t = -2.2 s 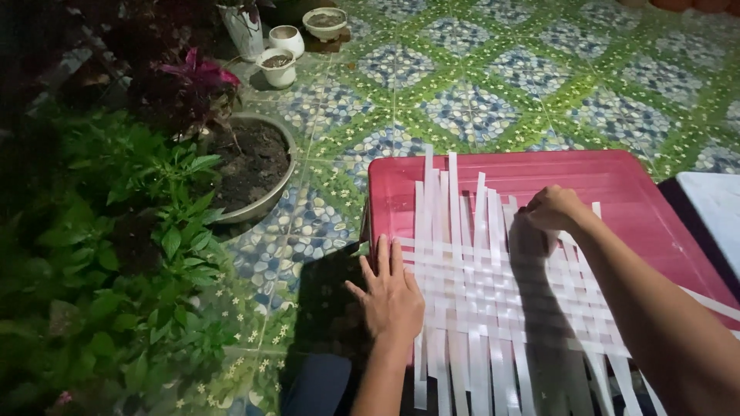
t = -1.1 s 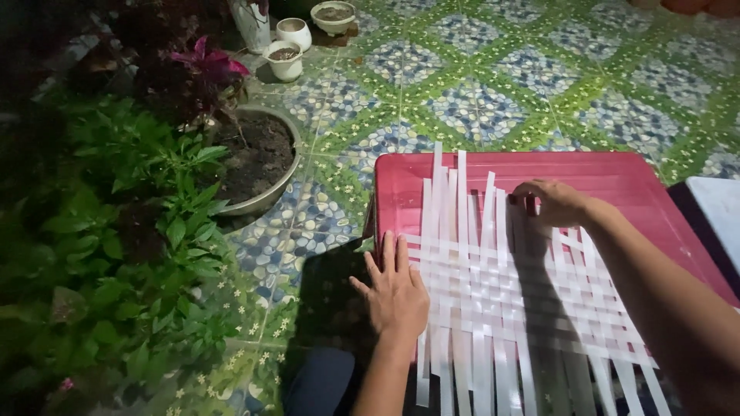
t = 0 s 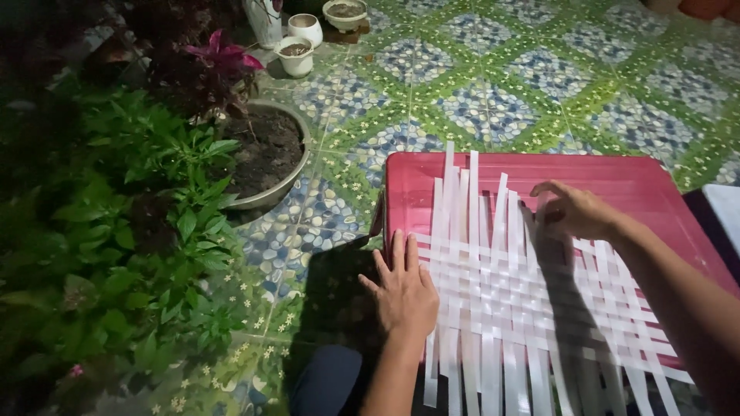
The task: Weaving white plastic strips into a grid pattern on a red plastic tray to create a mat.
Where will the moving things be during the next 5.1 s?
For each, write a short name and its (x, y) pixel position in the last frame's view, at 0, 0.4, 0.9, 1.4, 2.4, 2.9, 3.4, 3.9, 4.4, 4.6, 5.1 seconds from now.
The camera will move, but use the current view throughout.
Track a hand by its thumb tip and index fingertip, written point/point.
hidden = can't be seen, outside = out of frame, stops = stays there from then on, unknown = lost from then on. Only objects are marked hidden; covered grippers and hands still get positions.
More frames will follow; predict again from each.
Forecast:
white plastic strip: (585, 246) (585, 247) (714, 300) (586, 248) (587, 241) (591, 245) (711, 287) (652, 248) (647, 255) (648, 257) (669, 256)
right hand: (549, 229)/(532, 197) (551, 232)/(541, 185) (556, 233)/(551, 227) (552, 224)/(532, 201) (559, 221)/(541, 192) (548, 227)/(541, 190) (555, 224)/(555, 194) (546, 239)/(543, 205) (550, 247)/(546, 218) (551, 239)/(545, 220) (533, 242)/(511, 184)

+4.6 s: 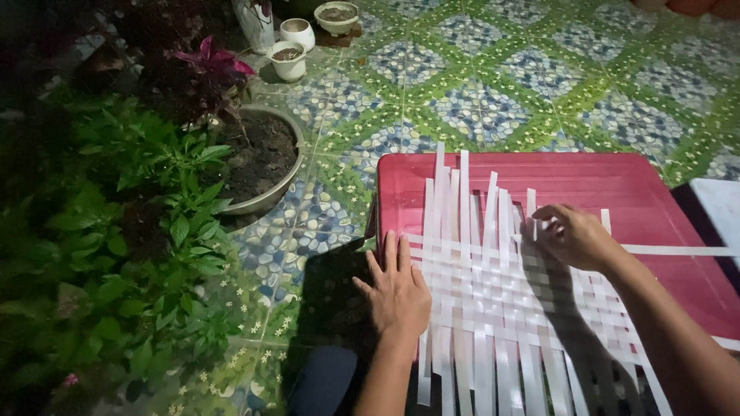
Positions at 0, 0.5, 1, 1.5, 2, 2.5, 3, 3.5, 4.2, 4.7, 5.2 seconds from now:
white plastic strip: (636, 250) (656, 249) (658, 248) (667, 250) (670, 247) (655, 246) (669, 254) (652, 250) (633, 244) (628, 244) (637, 244)
right hand: (541, 235)/(535, 217) (523, 238)/(501, 182) (521, 239)/(502, 177) (521, 236)/(498, 175) (521, 231)/(506, 198) (516, 223)/(504, 197) (529, 231)/(507, 179) (519, 228)/(507, 193) (517, 226)/(508, 197) (511, 226)/(519, 204) (524, 225)/(523, 212)

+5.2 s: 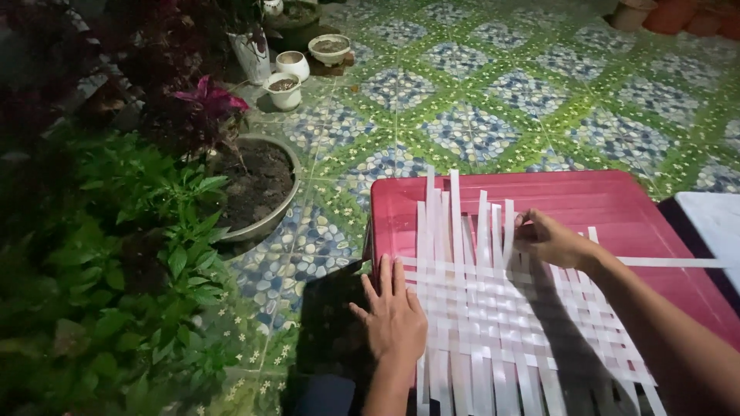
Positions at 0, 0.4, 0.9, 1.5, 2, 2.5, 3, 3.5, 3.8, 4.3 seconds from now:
white plastic strip: (629, 261) (617, 258) (611, 257) (614, 260) (621, 263) (629, 261) (633, 263) (633, 265) (620, 264) (622, 263)
right hand: (518, 245)/(516, 233) (517, 250)/(513, 233) (514, 263)/(508, 229) (516, 244)/(520, 220) (491, 242)/(486, 210) (492, 251)/(480, 202) (496, 244)/(485, 197) (492, 248)/(486, 196) (493, 248)/(483, 203) (496, 229)/(484, 196)

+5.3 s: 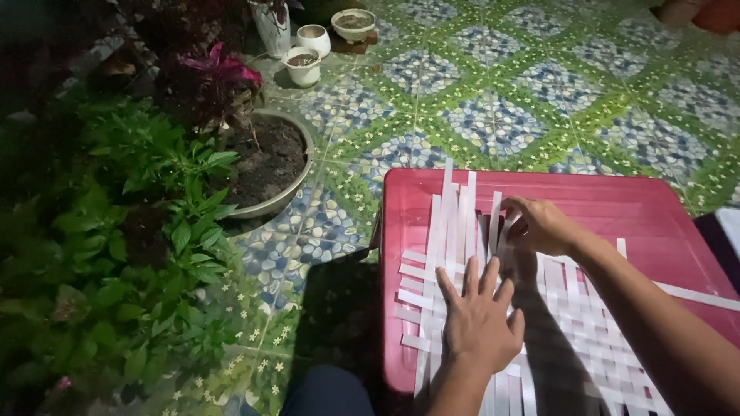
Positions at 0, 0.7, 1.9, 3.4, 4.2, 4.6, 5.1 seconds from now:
white plastic strip: (668, 289) (655, 282) (626, 271) (584, 257) (581, 254) (658, 270) (642, 267)
left hand: (523, 311)/(511, 278) (523, 308)/(510, 278) (525, 306)/(510, 278) (524, 301)/(513, 262) stops
right hand: (509, 241)/(498, 211) (512, 248)/(500, 190) (512, 252)/(504, 224) (640, 272)/(638, 262) (632, 252)/(630, 237) (569, 256)/(563, 243) (554, 251)/(551, 245)

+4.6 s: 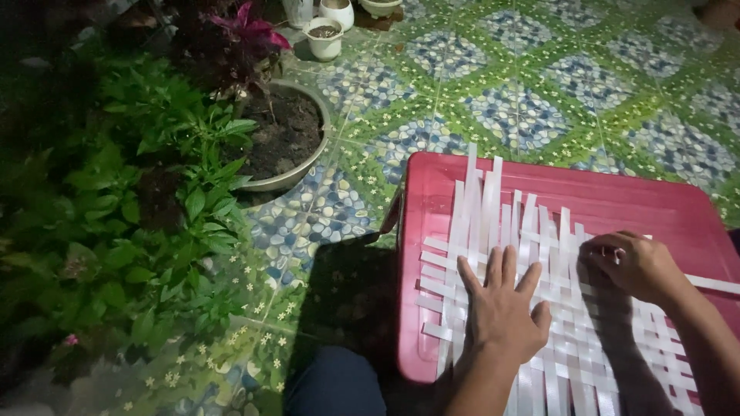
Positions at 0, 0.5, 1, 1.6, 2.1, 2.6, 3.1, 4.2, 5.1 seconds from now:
white plastic strip: (697, 282) (681, 278) (676, 274) (685, 283) stops
left hand: (550, 301)/(539, 260) (550, 301)/(539, 260) (550, 300)/(539, 259) (523, 329)/(506, 306) unknown
right hand: (594, 259)/(589, 245) (581, 253)/(577, 246) (576, 256)/(573, 253) (497, 245)/(493, 212) (294, 304)/(284, 284) (386, 251)/(388, 238) (508, 230)/(487, 220) (513, 238)/(508, 225) (514, 238)/(510, 224)

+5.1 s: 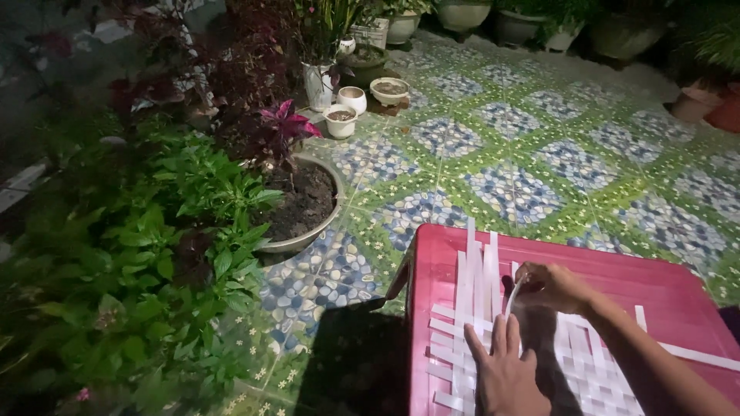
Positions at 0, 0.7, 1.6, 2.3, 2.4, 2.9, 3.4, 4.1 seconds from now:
white plastic strip: (673, 350) (676, 352) (654, 343) (651, 343) (647, 342) (647, 342) (639, 337) (647, 339)
left hand: (539, 393)/(534, 354) (556, 373)/(539, 343) (552, 383)/(536, 345) (551, 389)/(535, 349) (551, 382)/(536, 344) (546, 393)/(528, 373) (536, 382)/(519, 363) (552, 370)/(542, 329)
right hand: (520, 304)/(515, 291) (543, 299)/(542, 288) (519, 300)/(520, 294) (513, 295)/(527, 294) (516, 296)/(527, 295) (519, 294)/(512, 294) (507, 297)/(501, 286) (499, 291)/(502, 303)

